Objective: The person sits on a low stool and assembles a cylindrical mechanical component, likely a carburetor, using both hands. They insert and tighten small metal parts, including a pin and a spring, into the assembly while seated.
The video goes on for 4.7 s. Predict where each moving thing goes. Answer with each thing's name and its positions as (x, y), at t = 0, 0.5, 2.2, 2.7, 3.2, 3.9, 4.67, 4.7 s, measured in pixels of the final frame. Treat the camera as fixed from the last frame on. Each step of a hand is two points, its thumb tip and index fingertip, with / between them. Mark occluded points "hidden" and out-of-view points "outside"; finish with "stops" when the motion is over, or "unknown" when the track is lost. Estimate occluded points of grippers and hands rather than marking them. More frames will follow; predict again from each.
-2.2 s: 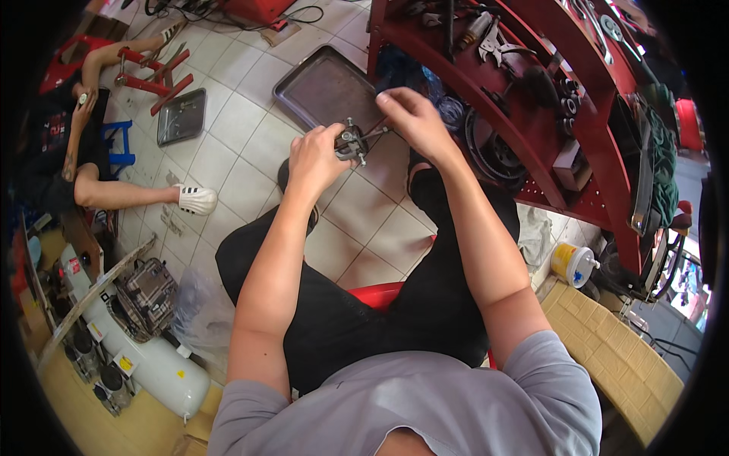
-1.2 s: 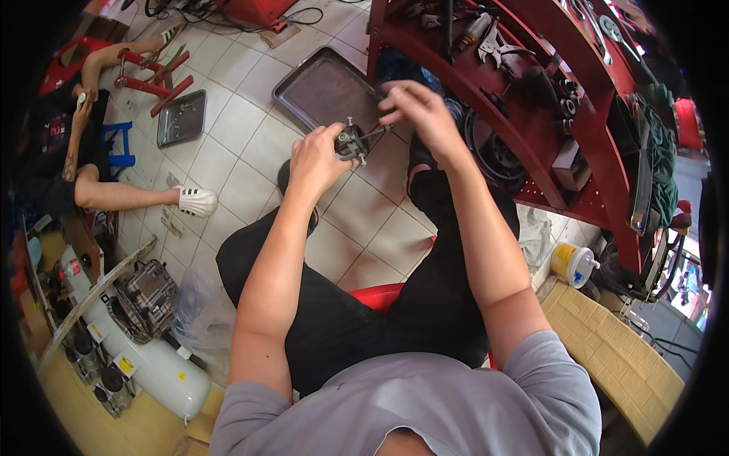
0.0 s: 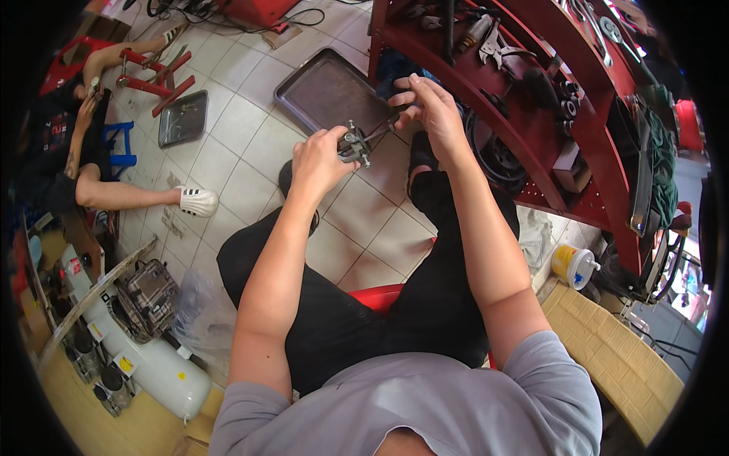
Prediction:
cylindrical metal assembly with central shaft: (351, 146) (349, 146) hidden (346, 137) (316, 136) (355, 150) (362, 134) (358, 133)
steel bolt: (378, 131) (377, 131) (370, 121) (372, 115) (388, 107) hidden hidden hidden
right hand: (413, 77)/(395, 86) (398, 86)/(387, 92) (382, 111)/(384, 108) (396, 100)/(391, 100) (397, 100)/(391, 97) (363, 146)/(362, 141) (361, 127)/(369, 125) (359, 121)/(372, 121)

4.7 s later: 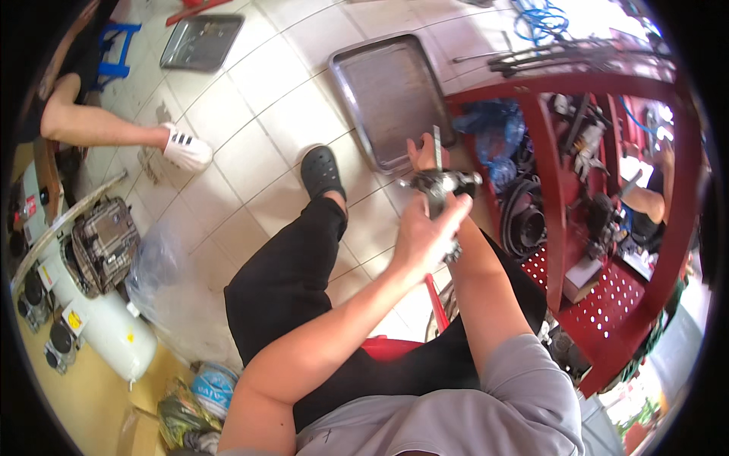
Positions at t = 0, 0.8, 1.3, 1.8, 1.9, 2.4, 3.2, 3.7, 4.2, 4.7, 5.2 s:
cylindrical metal assembly with central shaft: (442, 205) (454, 244) (421, 204) (437, 213) (435, 212) (431, 208) (427, 201) (422, 193) (415, 183) (415, 192) (415, 197)
steel bolt: hidden (484, 246) (465, 207) (476, 217) (464, 203) (470, 205) (469, 200) (475, 205) (462, 192) (469, 191) (459, 189)
left hand: (464, 197)/(452, 203) (470, 305)/(464, 221) (427, 260)/(420, 175) (452, 271)/(432, 192) (451, 266)/(431, 191) (448, 257)/(431, 195) (442, 250)/(424, 182) (449, 209)/(437, 198) (423, 188)/(423, 182) (430, 180)/(426, 188) (433, 179)/(427, 191)
right hand: (409, 141)/(420, 144) (510, 226)/(483, 256) (480, 213)/(476, 201) (493, 211)/(470, 220) (474, 210)/(464, 208) (487, 207)/(473, 204) (482, 210)/(470, 203) (496, 206)/(473, 211) (466, 210)/(467, 184) (487, 201)/(472, 200) (474, 198)/(473, 193)

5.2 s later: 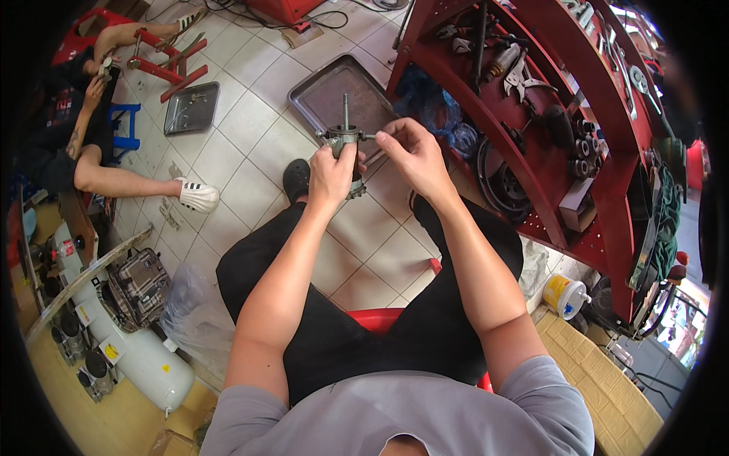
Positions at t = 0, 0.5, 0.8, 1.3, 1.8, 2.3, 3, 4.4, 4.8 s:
right hand: (380, 136)/(388, 138) (383, 142)/(396, 146) (382, 140)/(395, 141) (383, 141)/(392, 132) (380, 154)/(393, 140) (387, 141)/(394, 128) (384, 143)/(391, 120) (387, 142)/(393, 120) (385, 146)/(387, 125)

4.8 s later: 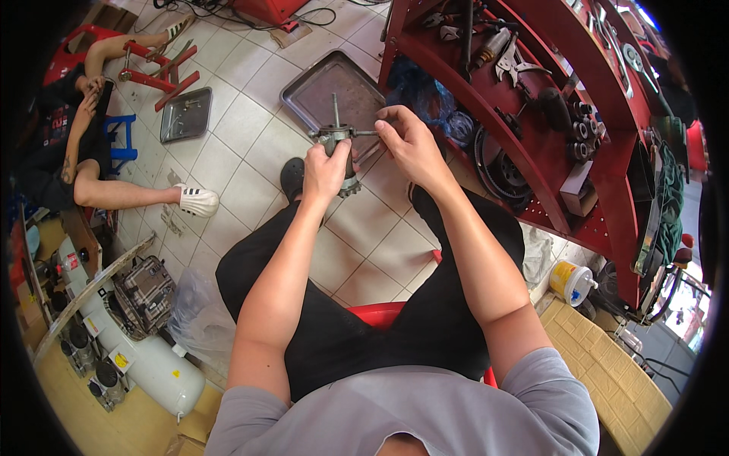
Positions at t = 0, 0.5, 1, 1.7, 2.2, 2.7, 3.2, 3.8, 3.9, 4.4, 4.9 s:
cylindrical metal assembly with central shaft: (341, 158) (340, 159) (341, 159) (345, 160) (344, 160) (344, 160) (345, 159) (351, 169) (352, 170) (362, 155) (363, 147)
steel bolt: (367, 133) (366, 132) (363, 133) (365, 138) (381, 138) (381, 137) (384, 121) (383, 132) (383, 134) (384, 130) (397, 113)
left hand: (347, 139)/(351, 152) (345, 139)/(351, 151) (345, 139)/(353, 150) (353, 144)/(354, 154) (353, 142)/(355, 153) (353, 141)/(355, 154) (353, 143)/(359, 141) (360, 154)/(372, 154) (364, 156)/(371, 156) (378, 153)/(357, 142) (368, 146)/(368, 134)
right hand: (374, 139)/(376, 117) (376, 137)/(377, 125) (369, 129)/(379, 139) (368, 138)/(379, 151) (367, 132)/(379, 139) (369, 138)/(379, 144) (379, 125)/(381, 124) (365, 132)/(375, 139) (364, 133)/(376, 140) (372, 130)/(388, 137) (389, 109)/(388, 135)

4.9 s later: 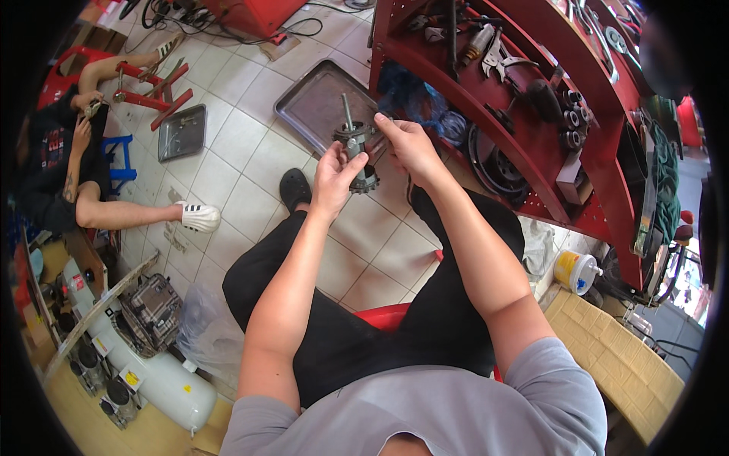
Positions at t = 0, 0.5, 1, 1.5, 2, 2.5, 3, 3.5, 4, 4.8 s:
cylindrical metal assembly with central shaft: (357, 154) (349, 166) (349, 162) (348, 166) (350, 165) (349, 164) (349, 166) (347, 165) (348, 167) (322, 163)
steel bolt: (387, 119) hidden hidden hidden (385, 132) (385, 133) (386, 127) (383, 131) (386, 127) (379, 132)
steel bolt: hidden hidden hidden (364, 141) (360, 143) (362, 143) (365, 142) (362, 139) (367, 140) (321, 129)
left hand: (361, 153)/(360, 141) (356, 152)/(364, 155) (354, 148)/(360, 155) (352, 149)/(361, 155) (355, 150)/(360, 162) (353, 150)/(360, 163) (354, 147)/(360, 156) (353, 148)/(359, 154) (352, 151)/(359, 155) (320, 144)/(328, 146)
right hand: (379, 115)/(380, 141) (362, 137)/(369, 159) (362, 137)/(366, 152) (363, 145)/(373, 141) (367, 137)/(382, 150) (369, 146)/(377, 148) (369, 141)/(375, 142) (369, 140)/(377, 144) (366, 146)/(376, 138) (382, 140)/(384, 136)

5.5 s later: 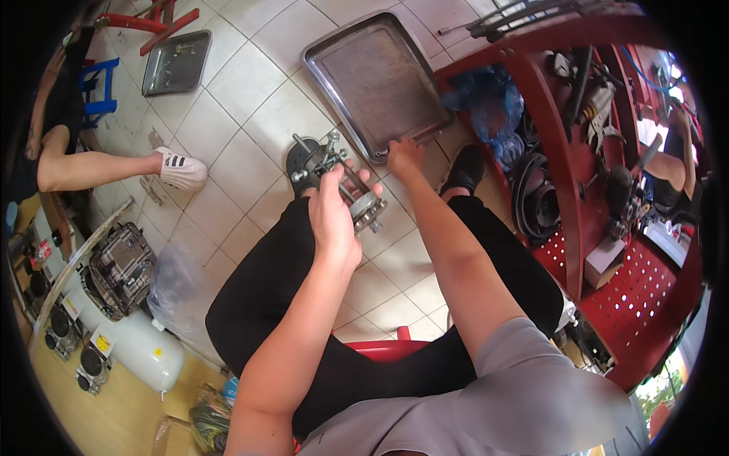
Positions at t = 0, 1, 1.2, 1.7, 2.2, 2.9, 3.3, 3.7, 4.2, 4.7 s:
cylindrical metal assembly with central shaft: (339, 182) (390, 167) (414, 180) (413, 211) (398, 199) (399, 206) (401, 215) (399, 211) (406, 223) (407, 201)
steel bolt: (333, 140) (406, 117) (436, 138) (457, 206) (453, 196) (450, 200) hidden hidden hidden hidden
left hand: (336, 166)/(352, 164) (382, 146)/(403, 140) (414, 161)/(431, 161) (430, 198)/(429, 198) (415, 184)/(418, 187) (411, 183)/(416, 182) (413, 192)/(419, 187) (404, 187)/(417, 188) (411, 201)/(433, 198) (413, 180)/(422, 181)
right hand: (392, 150)/(394, 148) (400, 120)/(406, 126) (462, 95)/(452, 133) (472, 212)/(475, 190) (462, 196)/(456, 203) (465, 208)/(459, 217) (458, 218)/(457, 212) (459, 231)/(464, 212) (454, 237)/(463, 210) (467, 194)/(461, 208)

